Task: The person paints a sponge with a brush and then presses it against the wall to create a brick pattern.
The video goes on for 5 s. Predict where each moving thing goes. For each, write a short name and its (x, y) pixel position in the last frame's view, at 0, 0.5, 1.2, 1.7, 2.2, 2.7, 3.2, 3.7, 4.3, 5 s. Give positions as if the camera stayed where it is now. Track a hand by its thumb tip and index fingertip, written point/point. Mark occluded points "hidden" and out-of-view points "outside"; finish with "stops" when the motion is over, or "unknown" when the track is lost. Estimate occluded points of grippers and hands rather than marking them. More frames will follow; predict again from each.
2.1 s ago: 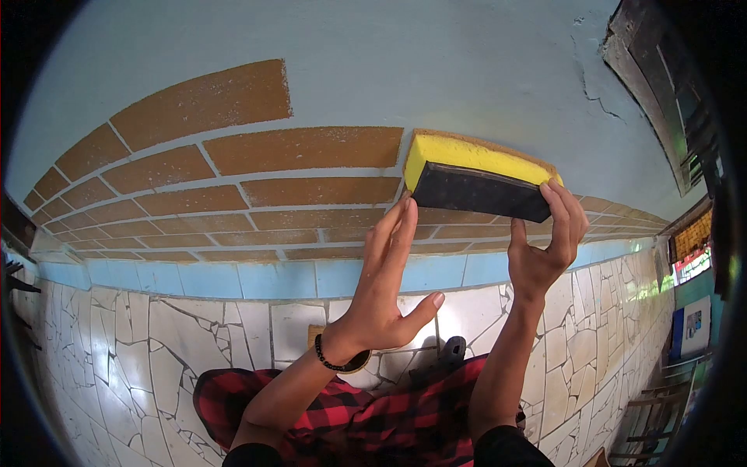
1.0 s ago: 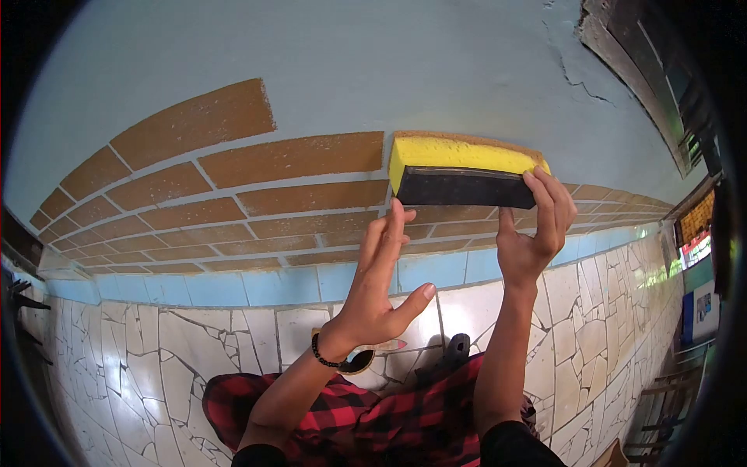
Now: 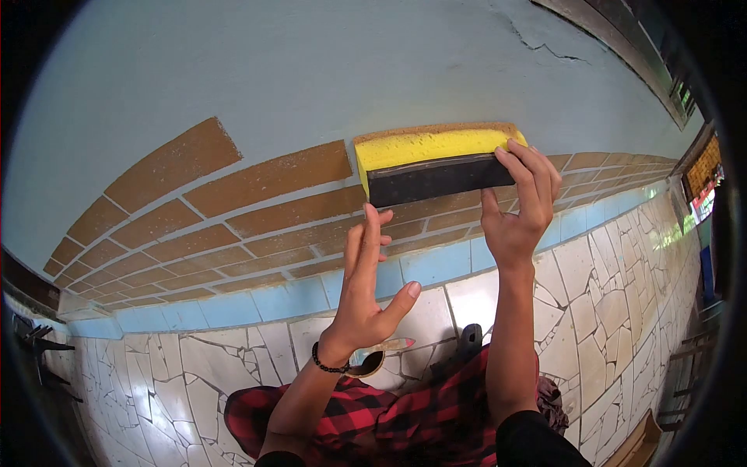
yellow sponge with black backing: (439, 166) (440, 164) (452, 162) (460, 164) (458, 159) (457, 152) (451, 149) (449, 146) (454, 157) (450, 151)
left hand: (413, 288)/(367, 201) (416, 287)/(368, 200) (385, 208)/(368, 200) (392, 202)/(384, 213) (412, 188)/(399, 206) (430, 177)/(409, 195) (424, 169)/(405, 188) (426, 162)/(407, 183) (417, 213)/(416, 189) (415, 242)/(421, 182)
right hand: (493, 189)/(498, 152) (492, 189)/(496, 150) (500, 191)/(503, 150) (492, 195)/(520, 155) (480, 179)/(509, 167) (477, 172)/(506, 161) (469, 167)/(498, 154) (470, 161)/(495, 146) (456, 203)/(494, 158) (457, 213)/(484, 158)

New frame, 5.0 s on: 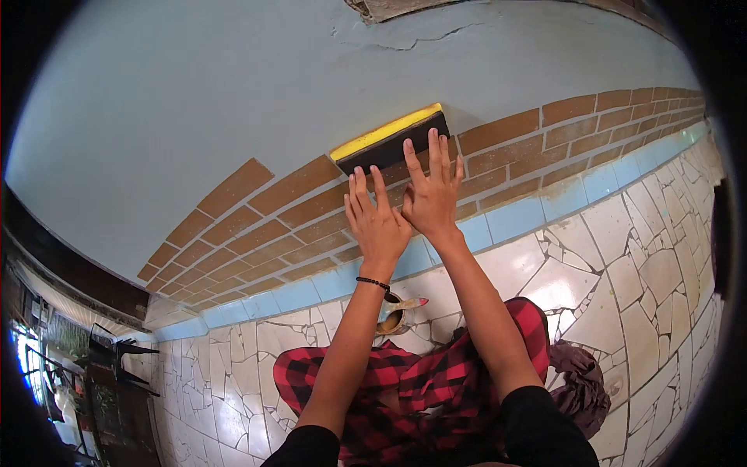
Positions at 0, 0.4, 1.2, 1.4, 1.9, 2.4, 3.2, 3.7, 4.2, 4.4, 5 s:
left hand: (391, 209)/(373, 166) (393, 206)/(381, 160) (394, 207)/(381, 159) (392, 207)/(380, 159) (396, 202)/(381, 157) (399, 205)/(382, 157) (397, 208)/(381, 157) (396, 210)/(383, 157) (398, 206)/(386, 157) (398, 203)/(385, 155) (404, 199)/(385, 156)

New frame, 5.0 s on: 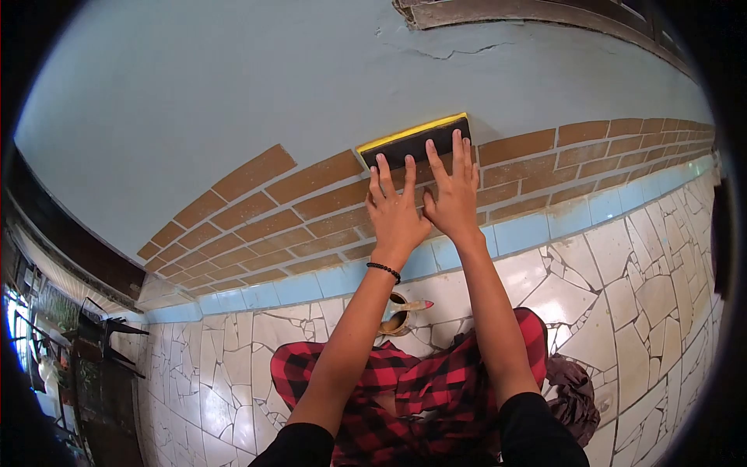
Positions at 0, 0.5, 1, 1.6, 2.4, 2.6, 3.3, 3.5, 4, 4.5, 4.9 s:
left hand: (423, 201)/(410, 158) (422, 201)/(410, 159) (422, 203)/(411, 157) (419, 206)/(410, 159) (423, 206)/(408, 159) (422, 205)/(406, 160) (416, 216)/(399, 167) (417, 214)/(399, 166) (400, 180)/(398, 149) stops
right hand: (432, 187)/(428, 141) (433, 186)/(433, 149) (426, 187)/(434, 143) (435, 184)/(441, 151) (427, 191)/(433, 147) (427, 192)/(433, 146) (425, 191)/(432, 147) (426, 188)/(431, 147) (441, 177)/(438, 152) (453, 171)/(456, 151) (454, 174)/(457, 157)

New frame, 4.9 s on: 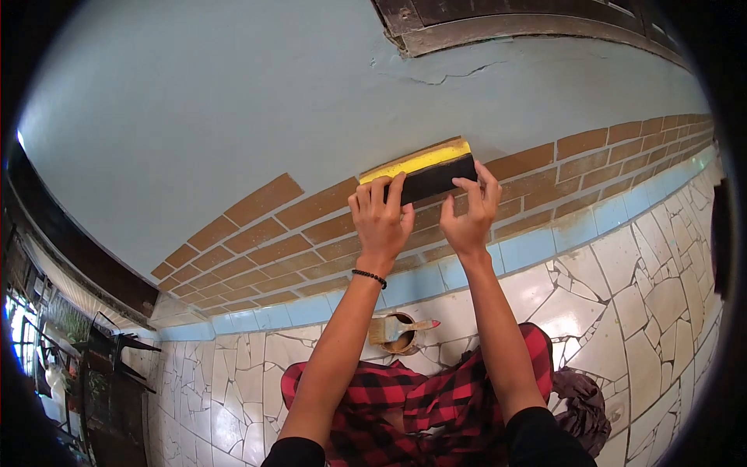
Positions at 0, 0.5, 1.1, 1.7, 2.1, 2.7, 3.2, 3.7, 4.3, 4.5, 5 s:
yellow sponge with black backing: (418, 174) (307, 267) (304, 256) (347, 136) (349, 160) (328, 172) (327, 173) (327, 174) (328, 174) (328, 174) (347, 166)
left hand: (405, 206)/(402, 176) (342, 267)/(314, 257) (323, 261)/(333, 257) (320, 237)/(299, 213) (312, 239)/(278, 209) (328, 241)/(298, 207) stops
right hand: (453, 197)/(455, 181) (378, 272)/(382, 269) (357, 267)/(341, 269) (406, 158)/(377, 138) (398, 163)/(369, 150) (394, 166)/(366, 152) (389, 168)/(362, 158) stops

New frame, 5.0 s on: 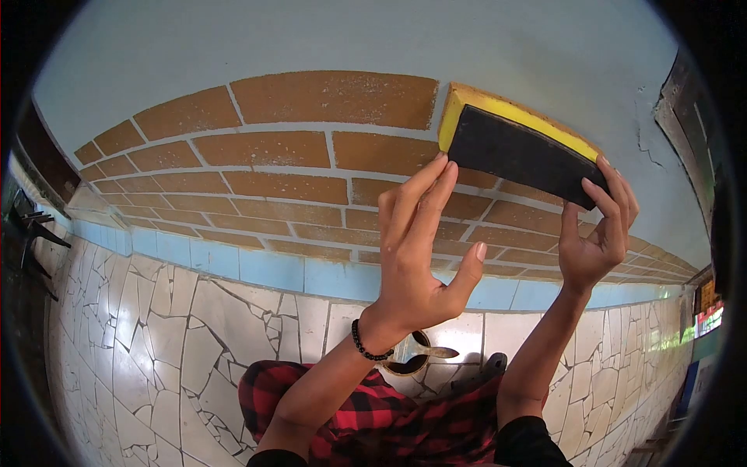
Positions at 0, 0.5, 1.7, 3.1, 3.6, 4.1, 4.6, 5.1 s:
right hand: (577, 201)/(582, 178) (577, 199)/(582, 177) (558, 202)/(578, 175) (506, 226)/(548, 162) (509, 218)/(545, 158) (518, 222)/(550, 157) (522, 233)/(556, 167) (525, 234)/(557, 170)

